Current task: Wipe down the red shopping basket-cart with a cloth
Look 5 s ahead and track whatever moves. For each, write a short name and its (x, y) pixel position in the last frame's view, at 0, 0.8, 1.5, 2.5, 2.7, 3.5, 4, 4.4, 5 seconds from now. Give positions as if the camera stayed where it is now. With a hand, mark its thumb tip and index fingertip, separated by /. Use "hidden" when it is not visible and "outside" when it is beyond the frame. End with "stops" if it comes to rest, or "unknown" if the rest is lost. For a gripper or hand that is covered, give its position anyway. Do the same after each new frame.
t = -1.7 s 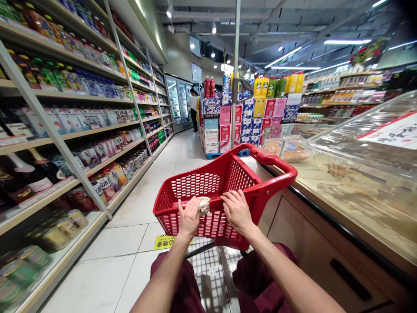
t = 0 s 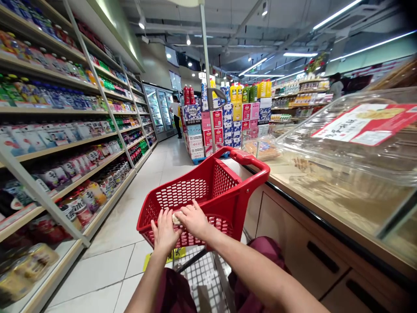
small white cloth: (176, 218) (248, 179) (242, 179) (245, 182) (245, 182) (244, 179) (231, 187) (206, 202) (228, 183)
left hand: (176, 227)/(171, 211) (191, 224)/(189, 208) (190, 225)/(189, 207) (191, 227)/(188, 208) (190, 228)/(188, 209) (190, 227)/(188, 208) (189, 228)/(189, 208) (190, 229)/(189, 208) (182, 230)/(178, 211)
right hand: (180, 220)/(178, 216) (243, 177)/(241, 178) (244, 173)/(246, 176) (247, 191)/(243, 186) unknown

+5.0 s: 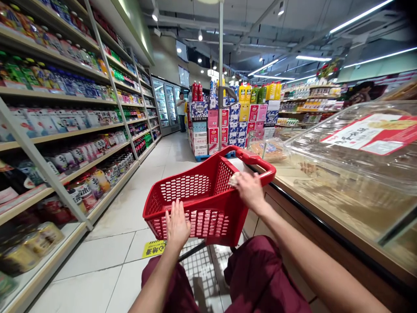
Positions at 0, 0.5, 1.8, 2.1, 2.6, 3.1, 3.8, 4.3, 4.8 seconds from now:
small white cloth: (234, 180) (235, 180) (165, 209) (184, 205) (159, 210) (150, 213) (170, 207) (158, 207) (174, 202)
left hand: (187, 220)/(183, 202) (180, 222)/(175, 203) (173, 215)/(176, 204) (180, 217)/(185, 205) (163, 221)/(170, 209) (158, 223)/(164, 208) (170, 221)/(176, 208) (168, 219)/(173, 204) (177, 214)/(183, 200)
right hand: (236, 185)/(232, 180) (236, 187)/(231, 180) (219, 202)/(216, 190) (215, 202)/(212, 196) (217, 201)/(214, 196) (218, 200)/(215, 195) (219, 201)/(216, 195) (221, 201)/(218, 193) (226, 199)/(222, 191)

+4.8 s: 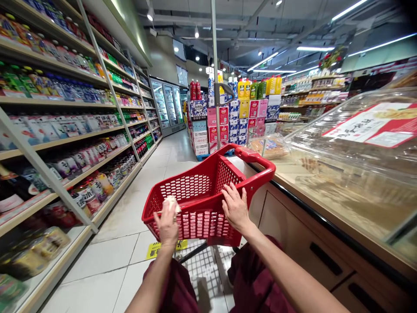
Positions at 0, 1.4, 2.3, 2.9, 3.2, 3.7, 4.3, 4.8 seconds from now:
red shopping basket-cart: (203, 198) (198, 190) (205, 205) (202, 203) (202, 201) (204, 203) (204, 205) (205, 206)
small white cloth: (172, 204) (236, 175) (257, 175) (250, 208) (274, 172) (241, 188) (252, 182) (238, 196)
left hand: (175, 217)/(181, 202) (198, 207)/(195, 193) (199, 232)/(195, 207) (201, 231)/(196, 207) (201, 229)/(197, 207) (200, 229)/(198, 207) (199, 234)/(197, 209) (194, 234)/(192, 210)
right hand: (224, 201)/(220, 191) (235, 179)/(235, 176) (262, 184)/(250, 179) (258, 205)/(249, 199) (283, 186)/(276, 176) (241, 190)/(240, 188) (258, 196)/(250, 184) (243, 192)/(235, 188)

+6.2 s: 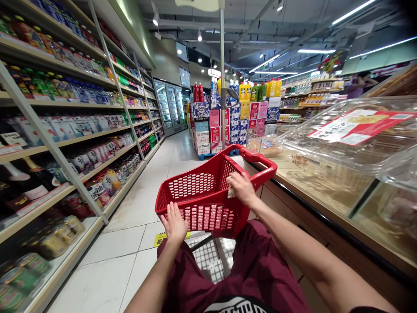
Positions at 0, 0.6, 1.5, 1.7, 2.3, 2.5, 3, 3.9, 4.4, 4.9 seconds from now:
red shopping basket-cart: (211, 194) (212, 189) (212, 188) (212, 189) (212, 188) (212, 187) (212, 185) (211, 187) stops
small white cloth: (231, 189) (215, 188) (171, 219) (168, 208) (190, 219) (188, 206) (201, 194) (226, 198) (241, 193) (253, 172)
left hand: (183, 220)/(177, 203) (185, 218)/(181, 200) (159, 227)/(157, 208) (160, 227)/(158, 209) (175, 222)/(175, 204) (177, 219)/(177, 202) (187, 215)/(186, 199) (204, 209)/(206, 192) (210, 206)/(213, 190) (209, 207)/(213, 190)
right hand: (232, 185)/(227, 181) (219, 191)/(213, 186) (175, 231)/(171, 231) (175, 220)/(168, 217) (189, 224)/(185, 222) (194, 218)/(187, 213) (205, 210)/(198, 204) (230, 208)/(223, 203) (247, 198)/(241, 191) (260, 186)/(255, 177)

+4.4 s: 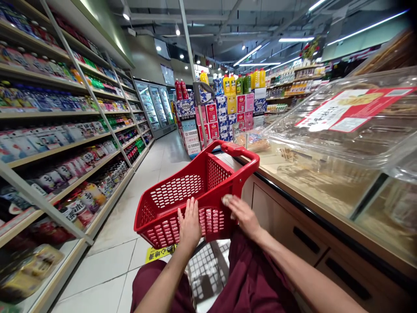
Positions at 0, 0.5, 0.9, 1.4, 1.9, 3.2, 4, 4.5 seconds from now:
small white cloth: (227, 200) (238, 174) (230, 166) (244, 156) (213, 181) (221, 173) (217, 176) (225, 169)
right hand: (235, 206)/(227, 198) (247, 190)/(240, 181) (235, 175)/(226, 167) (242, 170)/(233, 162) (224, 187)/(215, 182) (225, 183)/(216, 176) (221, 186)/(214, 177) (224, 183)/(217, 173)

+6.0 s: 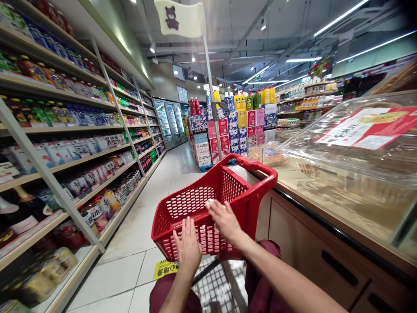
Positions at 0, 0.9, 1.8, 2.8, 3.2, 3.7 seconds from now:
red shopping basket-cart: (210, 211) (207, 206) (213, 205) (210, 198) (208, 200) (201, 200)
small white cloth: (210, 204) (211, 197) (226, 217) (237, 230) (225, 239) (212, 232)
left hand: (193, 241)/(191, 220) (176, 249)/(174, 231) (189, 247)/(193, 224) (202, 244)/(206, 222) (195, 248)/(198, 224) (194, 248)/(194, 225)
right hand: (219, 214)/(208, 207) (216, 207)/(206, 199) (234, 224)/(225, 216) (242, 241)/(234, 232) (227, 243)/(218, 236) (218, 251)/(210, 243)

